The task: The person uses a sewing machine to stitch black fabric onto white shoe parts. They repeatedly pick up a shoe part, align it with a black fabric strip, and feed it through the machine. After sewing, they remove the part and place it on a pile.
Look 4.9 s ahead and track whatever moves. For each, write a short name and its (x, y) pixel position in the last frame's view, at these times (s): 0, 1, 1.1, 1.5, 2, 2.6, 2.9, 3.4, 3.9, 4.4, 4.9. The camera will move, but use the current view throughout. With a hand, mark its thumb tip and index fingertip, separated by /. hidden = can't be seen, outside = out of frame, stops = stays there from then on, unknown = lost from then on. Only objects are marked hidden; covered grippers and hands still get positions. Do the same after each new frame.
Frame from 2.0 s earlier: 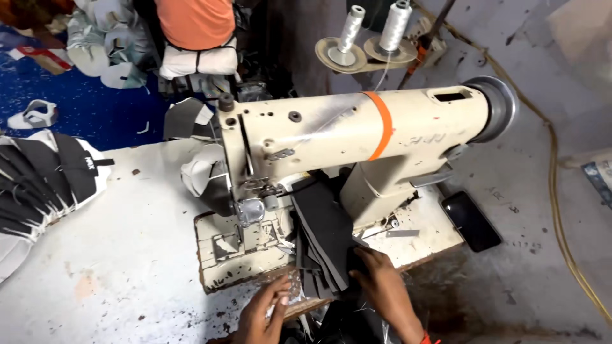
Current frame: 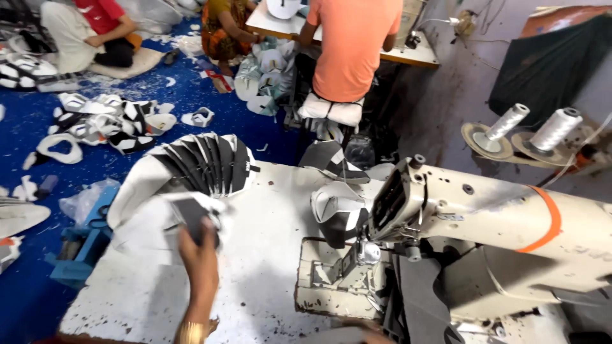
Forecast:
black and white shoe upper: (194, 218) (288, 266) (284, 276) (299, 264) (310, 262) (330, 231) (340, 213) (342, 211) stops
dark grey fabric piece: (330, 336) (322, 342) (320, 343) outside (332, 339) (326, 316) (329, 280) (317, 283) (311, 274) (297, 281) (307, 274)
left hand: (210, 222)/(205, 218) (294, 284)/(273, 264) (294, 293)/(290, 287) (319, 292)/(318, 278) (320, 308)/(316, 288) (340, 272)/(337, 256) (349, 247)/(350, 233) (345, 241)/(341, 226) (343, 239)/(334, 213) (335, 235)/(331, 215) (340, 241)/(340, 218)

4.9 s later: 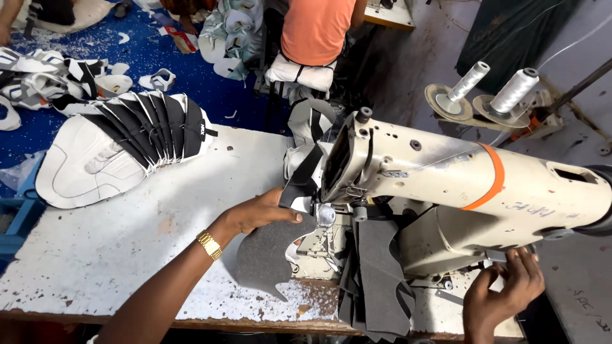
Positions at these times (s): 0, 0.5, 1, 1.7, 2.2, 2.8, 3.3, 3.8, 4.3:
black and white shoe upper: (302, 184) (296, 181) (290, 182) (302, 188) (299, 192) hidden hidden hidden hidden
dark grey fabric piece: (267, 254) (271, 256) (280, 267) (313, 267) (308, 273) (312, 272) (307, 258) (303, 258) (302, 253)
left hand: (300, 220)/(303, 196) (300, 212)/(305, 201) (296, 215)/(302, 203) (289, 235)/(286, 231) (291, 310)/(320, 267) (287, 285)/(315, 257) (284, 260)/(310, 242) (283, 255)/(308, 240) (293, 245)/(308, 240)
right hand: (500, 270)/(508, 253) outside outside (352, 251)/(334, 239) (342, 284)/(338, 274) (334, 284)/(327, 265) (323, 267)/(317, 253) (324, 260)/(318, 254) (316, 259)/(307, 253)

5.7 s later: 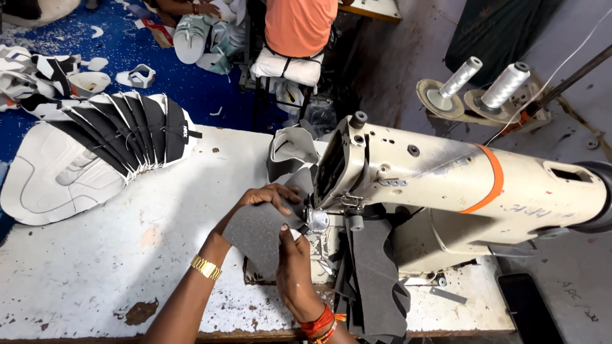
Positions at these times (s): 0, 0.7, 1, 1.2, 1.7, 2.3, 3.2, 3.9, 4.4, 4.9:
black and white shoe upper: hidden hidden hidden (284, 277) (300, 268) (291, 289) hidden hidden hidden hidden
dark grey fabric piece: (263, 232) (264, 231) (280, 238) (295, 243) (282, 229) (295, 238) (294, 247) (292, 252) (297, 247) (301, 245)
left hand: (281, 231)/(287, 217) (278, 226)/(286, 215) (295, 237)/(295, 219) (288, 266)/(305, 249) (287, 249)/(298, 236) (300, 254)/(314, 230) (296, 288)/(309, 256) (299, 275)/(305, 246) (292, 274)/(307, 240) (305, 285)/(310, 240)
right hand: (285, 227)/(272, 234) (286, 232)/(276, 231) (283, 268)/(284, 252) (306, 269)/(302, 261) (306, 277)/(334, 230) (302, 277)/(321, 240) (301, 266)/(298, 272) (296, 252)/(289, 252) (309, 271)/(300, 249) (323, 258)/(318, 258)

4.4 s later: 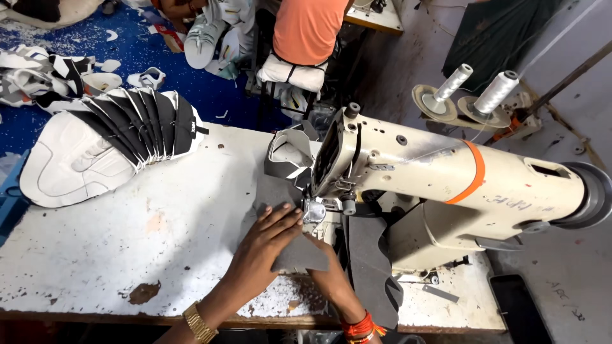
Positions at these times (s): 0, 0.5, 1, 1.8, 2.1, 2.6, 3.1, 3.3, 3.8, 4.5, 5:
black and white shoe upper: hidden hidden hidden hidden hidden hidden hidden (261, 274) (277, 284) (292, 265) (299, 263)
dark grey fabric piece: (292, 234) (295, 232) (296, 217) (294, 217) (291, 209) (289, 197) (285, 184) (276, 190) (269, 198) stops
left hand: (286, 260)/(301, 226) (298, 269)/(304, 226) (309, 261)/(311, 232) (275, 221)/(292, 218) (293, 243)/(301, 235) (290, 231)/(300, 225) (286, 217)/(294, 212) (286, 219)/(289, 216) (291, 221)/(290, 212) (292, 221)/(292, 210) (296, 222)/(295, 213)
right hand: (302, 258)/(295, 237) (316, 245)/(311, 246) (321, 236)/(316, 233) (302, 245)/(296, 231) (292, 251)/(296, 264) (288, 241)/(289, 261) (285, 228)/(276, 236) (285, 229)/(277, 236) (291, 236)/(285, 244) (300, 229)/(306, 234) (306, 234)/(309, 236)

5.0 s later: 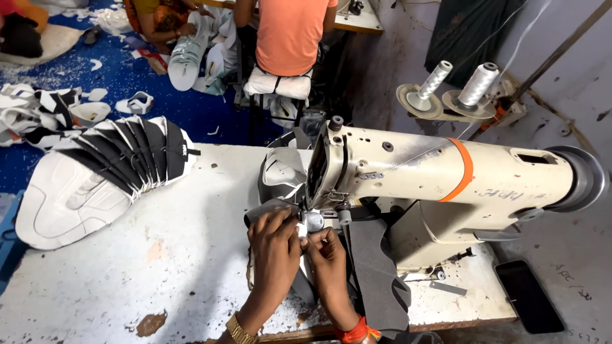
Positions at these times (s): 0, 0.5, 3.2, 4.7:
black and white shoe upper: (302, 272) (296, 246) (298, 191) (298, 191)
black and white shoe upper: hidden hidden (249, 257) (279, 242)
dark grey fabric piece: hidden hidden (273, 301) (295, 319)
left hand: (296, 231)/(294, 222) (293, 222)/(285, 199) (256, 272)/(244, 248) (283, 292)/(276, 270)
right hand: (307, 242)/(311, 243) (606, 182)/outside (280, 311)/(273, 300) (305, 313)/(307, 278)

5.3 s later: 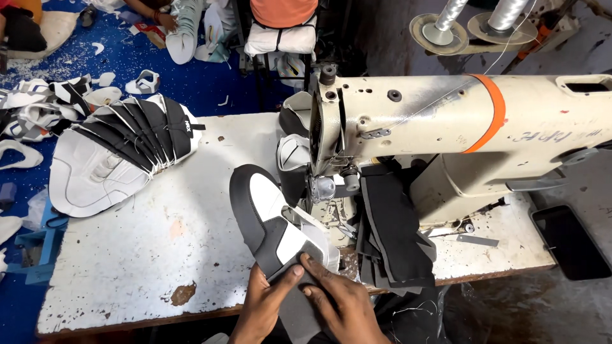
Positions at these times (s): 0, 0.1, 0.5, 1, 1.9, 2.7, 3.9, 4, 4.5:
black and white shoe upper: (275, 220) (276, 219) (272, 197) (289, 162) (285, 157) (284, 155) (273, 164) (273, 169) (295, 180)
dark grey fabric piece: (300, 306) (299, 304) (289, 281) (288, 224) (276, 233) (282, 228) (293, 235) (298, 227) (311, 241)
left hand: (295, 269)/(294, 249) (295, 267)/(294, 249) (286, 241)/(284, 221) (296, 196)/(300, 176) (288, 192)/(295, 172) (289, 189)/(291, 171) (298, 206)/(279, 180) (300, 215)/(283, 191) (287, 235)/(273, 208)
right hand: (306, 294)/(306, 256) (311, 291)/(309, 256) (305, 244)/(296, 233) (315, 203)/(313, 192) (465, 204)/(486, 185) outside outside (493, 194)/(508, 175) (346, 252)/(337, 247)

